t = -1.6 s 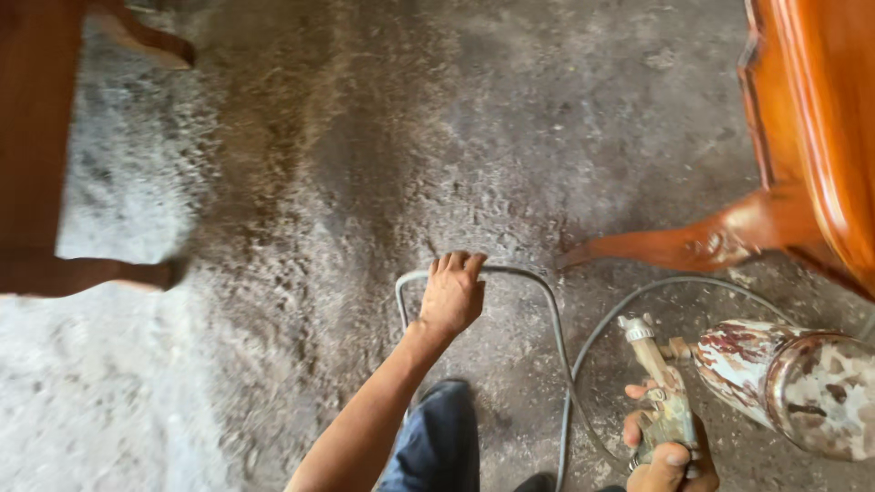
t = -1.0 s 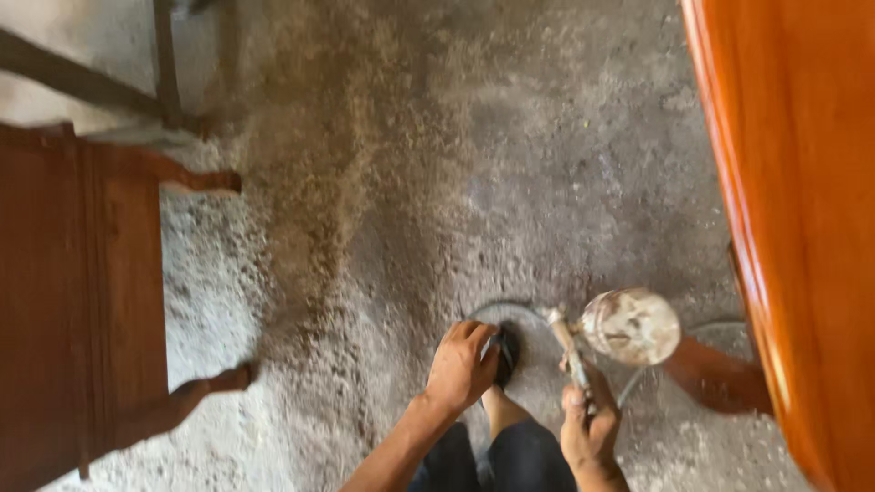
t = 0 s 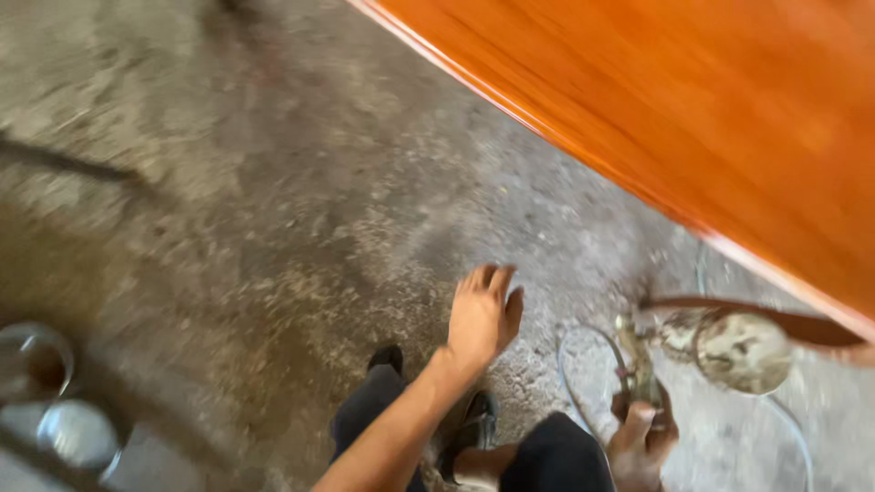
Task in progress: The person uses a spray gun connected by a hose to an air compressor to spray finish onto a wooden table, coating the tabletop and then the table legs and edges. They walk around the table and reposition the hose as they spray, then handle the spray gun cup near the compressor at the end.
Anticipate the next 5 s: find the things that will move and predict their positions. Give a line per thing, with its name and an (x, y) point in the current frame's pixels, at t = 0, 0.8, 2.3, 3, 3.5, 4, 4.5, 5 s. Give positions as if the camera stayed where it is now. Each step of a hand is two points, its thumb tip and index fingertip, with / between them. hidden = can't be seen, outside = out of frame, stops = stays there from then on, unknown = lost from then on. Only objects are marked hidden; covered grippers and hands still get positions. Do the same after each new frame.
paint spray gun with cup: (670, 342) (711, 410) (676, 381) (401, 160) (557, 291) (505, 208) (680, 380) (695, 373)
grey air hose: (563, 348) (593, 340) (586, 334) (429, 322) (448, 318) (443, 326) (520, 329) (568, 326)
left hand: (518, 297)/(513, 270) (557, 303)/(566, 285) (545, 270)/(550, 254) (464, 185)/(452, 169) (504, 199)/(499, 182) (504, 202)/(499, 188) (543, 231)/(544, 216) (530, 243)/(533, 229)
right hand: (645, 398)/(632, 375) (661, 458)/(697, 410) (637, 432)/(652, 388) (404, 213)/(422, 187) (537, 330)/(547, 301) (479, 279)/(494, 257) (638, 427)/(659, 396) (636, 372)/(669, 361)

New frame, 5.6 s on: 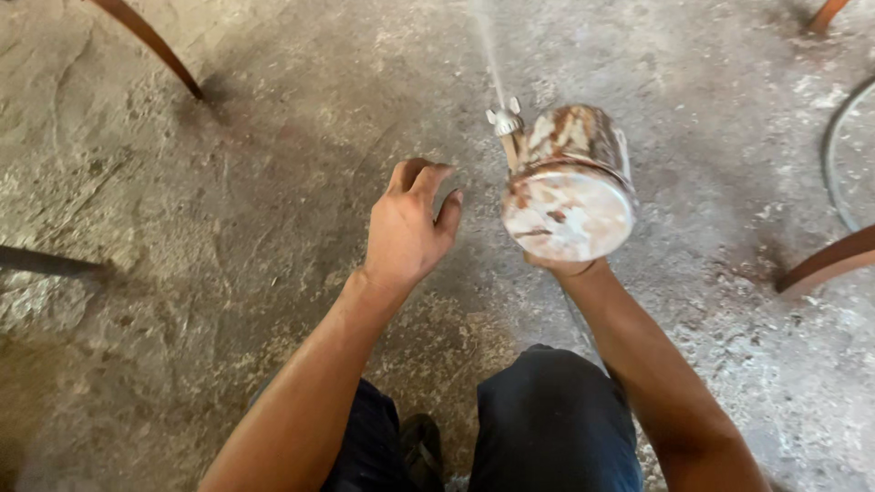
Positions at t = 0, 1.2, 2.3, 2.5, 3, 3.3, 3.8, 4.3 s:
paint spray gun with cup: (547, 178) (369, 73) outside outside outside outside outside (834, 360)
grey air hose: (581, 325) (356, 291) (649, 286) (720, 306) (760, 315) (795, 320) (733, 324) (697, 334)
left hand: (453, 196)/(449, 169) (425, 136)/(415, 135) (585, 212)/(590, 196) (603, 222)/(609, 204) (620, 233)/(624, 220) (625, 236)/(628, 223) (612, 231)/(615, 218) (609, 229)/(609, 215)
right hand: (475, 198)/(514, 125) (366, 151)/(389, 102) outside outside outside outside outside (789, 365)/(817, 400)

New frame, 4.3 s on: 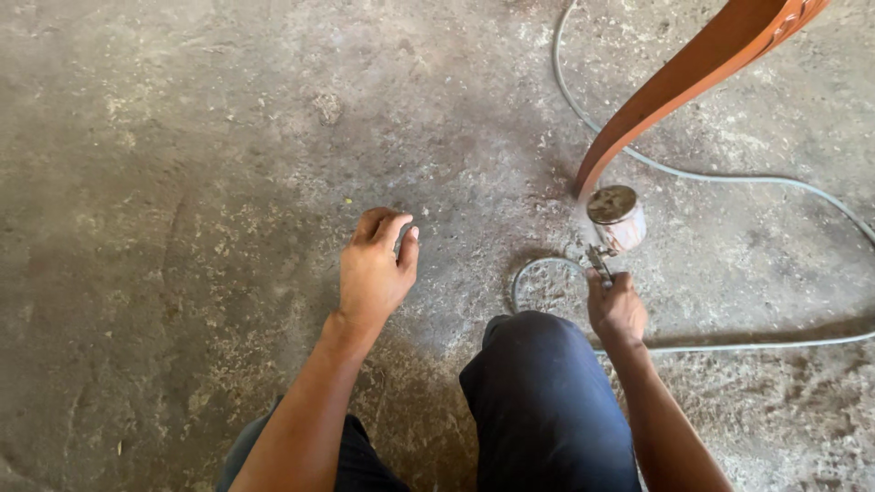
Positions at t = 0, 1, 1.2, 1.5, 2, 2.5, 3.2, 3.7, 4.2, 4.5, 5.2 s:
paint spray gun with cup: (608, 242) outside hidden hidden hidden hidden outside outside outside outside outside
grey air hose: (526, 268) (788, 151) hidden outside outside outside outside outside outside outside outside
left hand: (413, 230)/(406, 218) (401, 457)/(393, 440) outside unknown
right hand: (587, 260)/(613, 273) outside unknown

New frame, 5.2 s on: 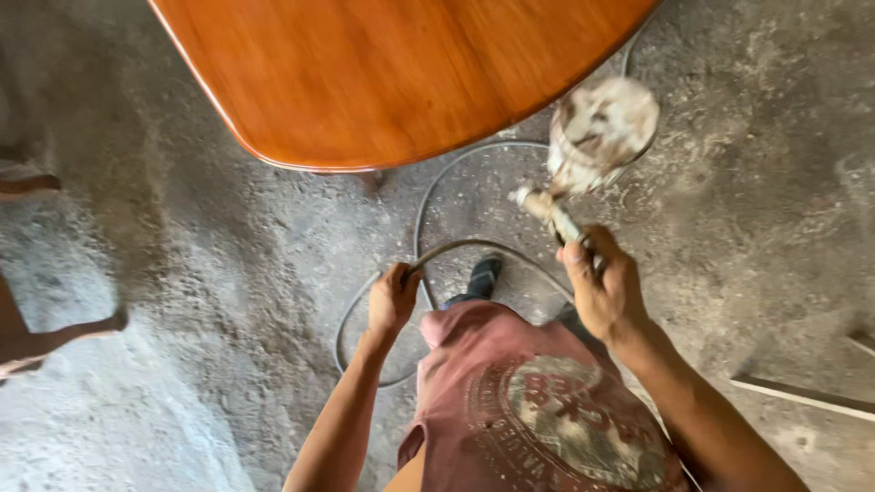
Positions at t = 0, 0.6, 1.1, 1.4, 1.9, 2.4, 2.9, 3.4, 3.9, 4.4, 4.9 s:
paint spray gun with cup: (567, 191) (761, 187) (780, 98) (755, 105) outside outside outside outside outside outside outside
grey air hose: (451, 246) (556, 260) (572, 222) (586, 200) (613, 171) (520, 215) (651, 191) (694, 120) (787, 110) outside (868, 19)
left hand: (419, 270)/(412, 274) (530, 290)/(515, 295) (546, 259)/(534, 266) (567, 223)/(555, 229) (585, 199)/(576, 201) (584, 186)/(576, 185) (631, 210)/(624, 207) (694, 130)/(678, 147) (835, 128)/(838, 150) outside outside
right hand: (573, 248)/(568, 248) (757, 233)/(740, 226) (765, 144)/(757, 145) (798, 155)/(770, 164) outside/(866, 18) outside outside outside outside outside outside

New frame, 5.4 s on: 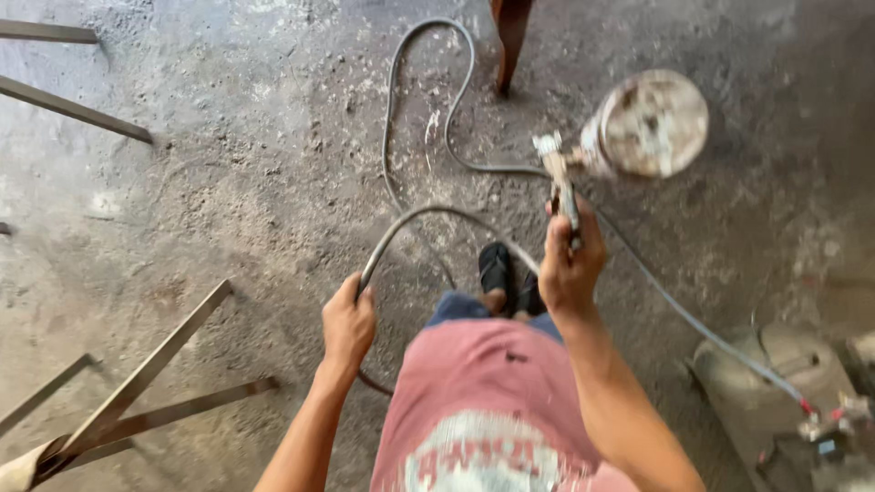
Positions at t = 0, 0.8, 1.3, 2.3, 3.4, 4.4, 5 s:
paint spray gun with cup: (588, 157) (501, 151) (482, 146) (470, 141) (540, 171) (721, 95) (857, 87)
grey air hose: (424, 209) (413, 194) (417, 193) (410, 188) (445, 213) (515, 182) (545, 174)
left hand: (368, 287)/(363, 275) (372, 278)/(368, 262) (372, 283)/(369, 267) (368, 272)/(365, 257) (392, 284)/(391, 270) (427, 260)/(422, 249) (448, 248)/(440, 236)
right hand: (561, 219)/(559, 198) (464, 205)/(491, 185) (447, 192)/(476, 175) (440, 187)/(470, 163) (510, 218)/(532, 206) (689, 166)/(678, 152) (822, 153)/(784, 146)

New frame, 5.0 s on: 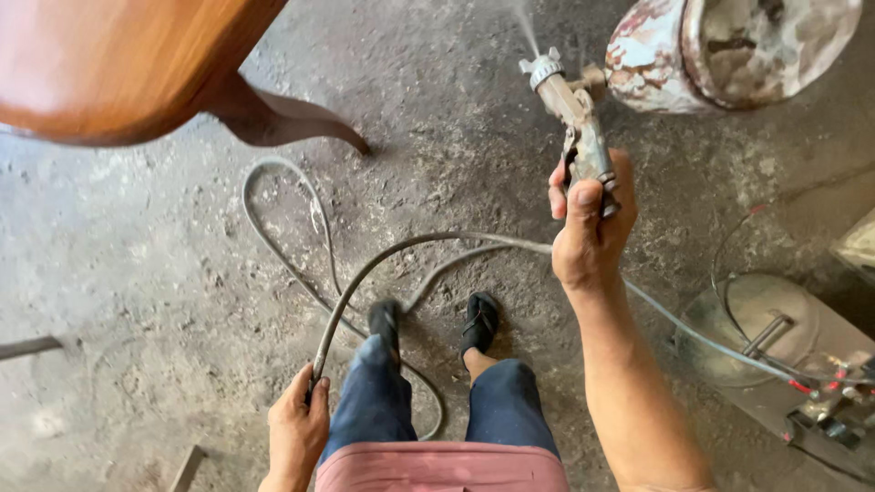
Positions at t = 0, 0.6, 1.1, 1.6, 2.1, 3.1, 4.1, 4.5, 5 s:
paint spray gun with cup: (595, 96) (724, 1) outside outside outside hidden hidden hidden hidden
grey air hose: (403, 245) (455, 151) (548, 24) outside outside outside outside outside outside
left hand: (325, 381)/(316, 367) (394, 269)/(386, 266) (486, 115)/(477, 118) outside outside outside outside outside outside
right hand: (590, 193)/(567, 176) (705, 111)/(663, 85) outside outside outside unknown

